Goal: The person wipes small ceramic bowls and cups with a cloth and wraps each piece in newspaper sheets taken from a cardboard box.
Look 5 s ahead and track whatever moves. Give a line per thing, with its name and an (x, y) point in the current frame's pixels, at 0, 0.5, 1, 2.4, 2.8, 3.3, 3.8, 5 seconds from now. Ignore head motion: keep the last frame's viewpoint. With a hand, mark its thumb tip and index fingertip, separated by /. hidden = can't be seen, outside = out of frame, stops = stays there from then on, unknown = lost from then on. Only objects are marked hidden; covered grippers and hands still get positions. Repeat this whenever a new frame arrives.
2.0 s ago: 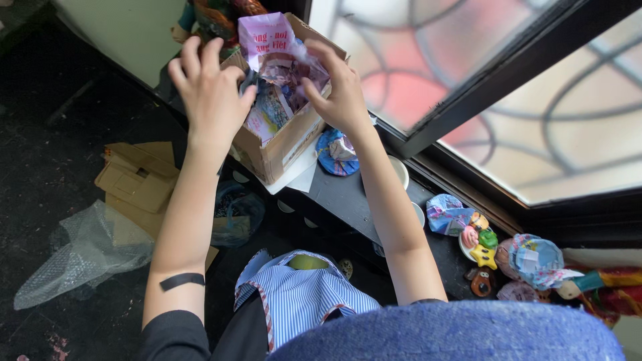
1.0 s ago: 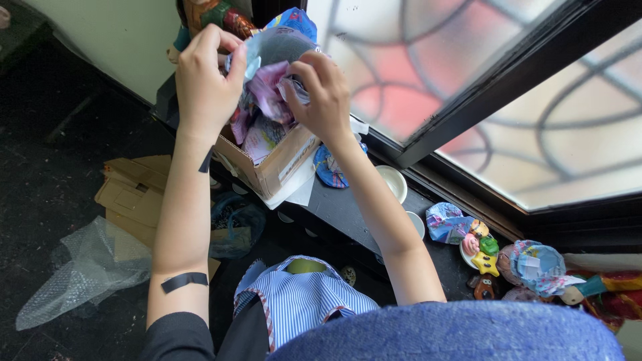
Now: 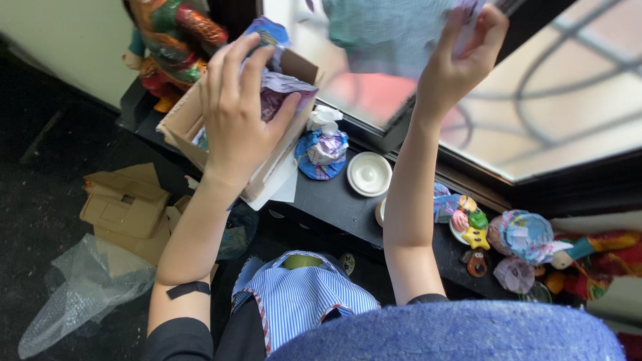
pale blue and purple newspaper sheet: (391, 35) (390, 168) (385, 217) (363, 210) (372, 213) (378, 214) (397, 220) (377, 215)
small tan ceramic cup with white interior: (382, 213) hidden hidden (442, 239) (390, 224) stops
left hand: (301, 94)/(267, 49) (370, 149)/(348, 102) (376, 193)/(376, 174) (331, 184)/(325, 177) (344, 194)/(339, 188) (344, 200)/(342, 192) (375, 222)/(373, 215) (344, 205)/(348, 205)
right hand: (455, 9)/(470, 6) (425, 176)/(428, 173) (410, 231)/(413, 225) (426, 249)/(437, 243) (389, 244)/(397, 238) (397, 242)/(406, 228) (396, 242)/(403, 228) (378, 243)/(392, 241)

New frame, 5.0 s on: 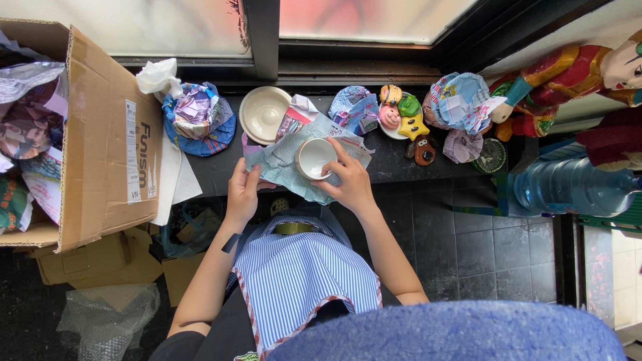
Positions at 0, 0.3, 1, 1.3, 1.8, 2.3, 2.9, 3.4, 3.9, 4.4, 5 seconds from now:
pale blue and purple newspaper sheet: (299, 156) (316, 152) (322, 158) (327, 156) (326, 154) (327, 152) (329, 151) (323, 155) (327, 152) stops
left hand: (257, 166)/(264, 162) (283, 172)/(284, 163) (306, 173)/(299, 136) (313, 173)/(307, 133) (312, 170)/(308, 148) (322, 186)/(303, 157) (325, 191)/(312, 164) (283, 169)/(301, 160) (296, 173)/(315, 162) (307, 170)/(311, 162) (310, 168)/(316, 154)
right hand: (314, 185)/(328, 175) (314, 184)/(326, 173) (316, 183)/(320, 166) (313, 180)/(336, 143) (314, 180)/(319, 154) (320, 187)/(315, 160) (318, 188)/(319, 161) (327, 187)/(318, 172) (329, 184)/(318, 170) (324, 187)/(319, 169) (317, 182)/(321, 159)

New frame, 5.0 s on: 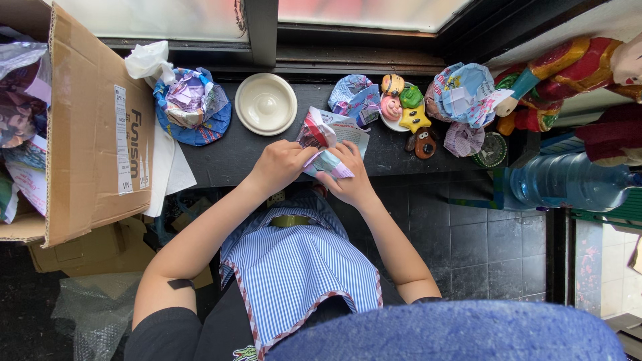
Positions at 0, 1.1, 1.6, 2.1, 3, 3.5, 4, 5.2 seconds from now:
left hand: (309, 161)/(316, 148) (294, 162)/(306, 157) (300, 171)/(310, 161) (307, 180)/(311, 168) (305, 179)/(303, 167) (312, 182)/(313, 170) (295, 170)/(308, 159) (309, 179)/(310, 168)
right hand: (316, 176)/(321, 153) (317, 180)/(320, 164) (319, 180)/(320, 165) (318, 178)/(322, 157) (308, 184)/(317, 172) (314, 184)/(319, 169) (302, 175)/(311, 162) (317, 176)/(325, 170)

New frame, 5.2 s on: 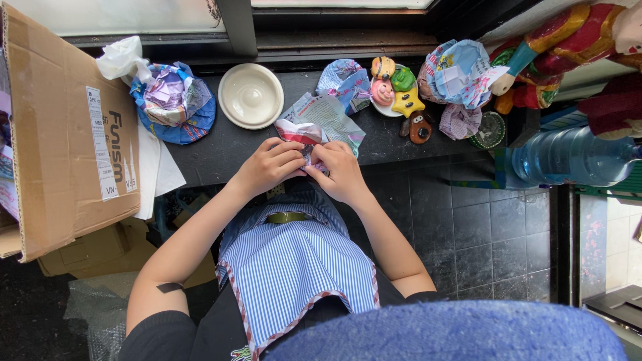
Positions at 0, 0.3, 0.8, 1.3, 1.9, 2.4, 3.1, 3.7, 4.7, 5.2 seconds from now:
left hand: (302, 174)/(302, 162) (301, 176)/(307, 162) (300, 176)/(306, 166) (312, 179)/(306, 164) (299, 176)/(305, 162) (311, 175)/(317, 161) (312, 178)/(306, 166) (308, 178)/(304, 168) (289, 169)/(313, 154) (313, 182)/(304, 163)
right hand: (309, 169)/(317, 163) (308, 175)/(315, 167) (308, 176)/(313, 170) (316, 181)/(315, 161) (326, 174)/(328, 174) (325, 159)/(325, 156) (316, 165)/(318, 155) (315, 174)/(315, 167) (347, 160)/(356, 142) (326, 160)/(334, 153)

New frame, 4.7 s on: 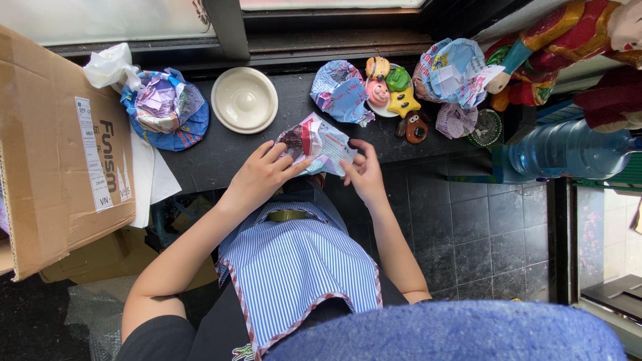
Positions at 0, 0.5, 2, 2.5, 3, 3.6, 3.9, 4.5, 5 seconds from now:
pale blue and purple newspaper sheet: (315, 145) (309, 145) (302, 145) (294, 154) (293, 151) (292, 144) (292, 142) (290, 145) (284, 143)
left hand: (284, 172)/(308, 156) (309, 183)/(299, 165) (300, 174)/(298, 163) (272, 172)/(276, 164) (279, 164)/(282, 160) (297, 175)/(282, 159) (295, 171)/(286, 163) (291, 168)/(287, 164) (297, 169)/(291, 159)
right hand: (343, 160)/(351, 142) (322, 161)/(330, 153) (302, 175)/(303, 162) (319, 165)/(301, 158) (307, 163)/(302, 159) (292, 166)/(304, 163) (294, 163)/(301, 157) (300, 171)/(299, 162) (310, 164)/(299, 153)

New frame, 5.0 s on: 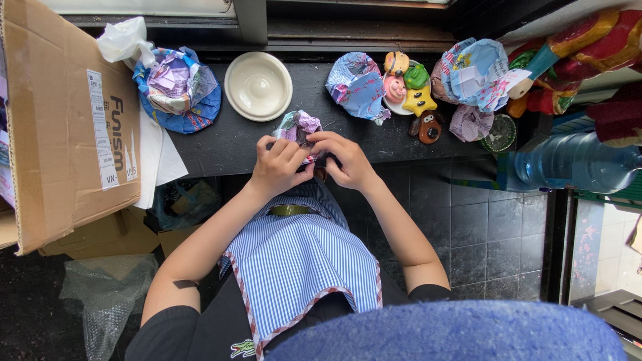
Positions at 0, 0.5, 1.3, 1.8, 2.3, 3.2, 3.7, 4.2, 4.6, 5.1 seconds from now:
pale blue and purple newspaper sheet: (299, 135) (300, 134) (319, 156) (316, 156) (325, 153) (309, 146) (308, 146) (299, 147) (304, 167) (313, 159)
left hand: (309, 162)/(305, 152) (303, 155)/(299, 155) (302, 134)/(305, 151) (296, 128)/(302, 152) (326, 172)/(313, 171) (297, 157)/(302, 118) (300, 154)/(301, 119) (297, 150)/(292, 124) (309, 166)/(317, 158) (321, 149)/(328, 136)
right hand: (325, 158)/(314, 147) (306, 164)/(311, 155) (310, 175)/(326, 145) (324, 172)/(328, 135) (311, 195)/(327, 121) (314, 172)/(332, 141) (325, 147)/(319, 123) (315, 153)/(310, 126) (323, 148)/(293, 138) (332, 152)/(323, 125)

